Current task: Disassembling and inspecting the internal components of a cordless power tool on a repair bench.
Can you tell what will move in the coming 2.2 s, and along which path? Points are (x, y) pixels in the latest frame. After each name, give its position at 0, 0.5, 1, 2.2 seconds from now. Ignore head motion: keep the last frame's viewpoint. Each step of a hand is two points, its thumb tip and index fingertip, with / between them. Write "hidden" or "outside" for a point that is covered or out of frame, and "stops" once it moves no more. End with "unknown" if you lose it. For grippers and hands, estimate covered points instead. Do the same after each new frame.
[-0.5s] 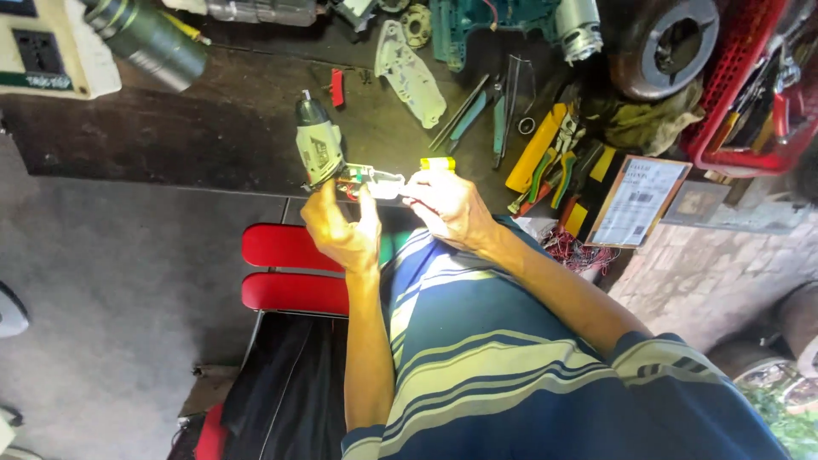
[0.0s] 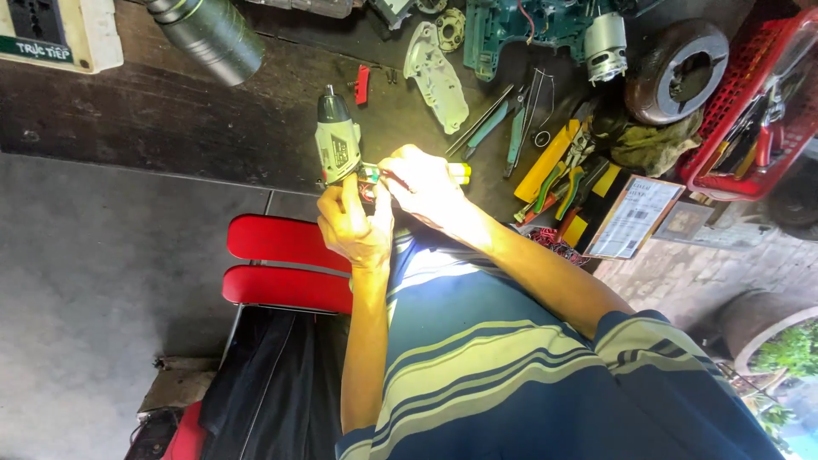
right hand: (387, 181)/(383, 174) (385, 183)/(381, 175) (390, 177)/(391, 172) (367, 171)/(360, 159)

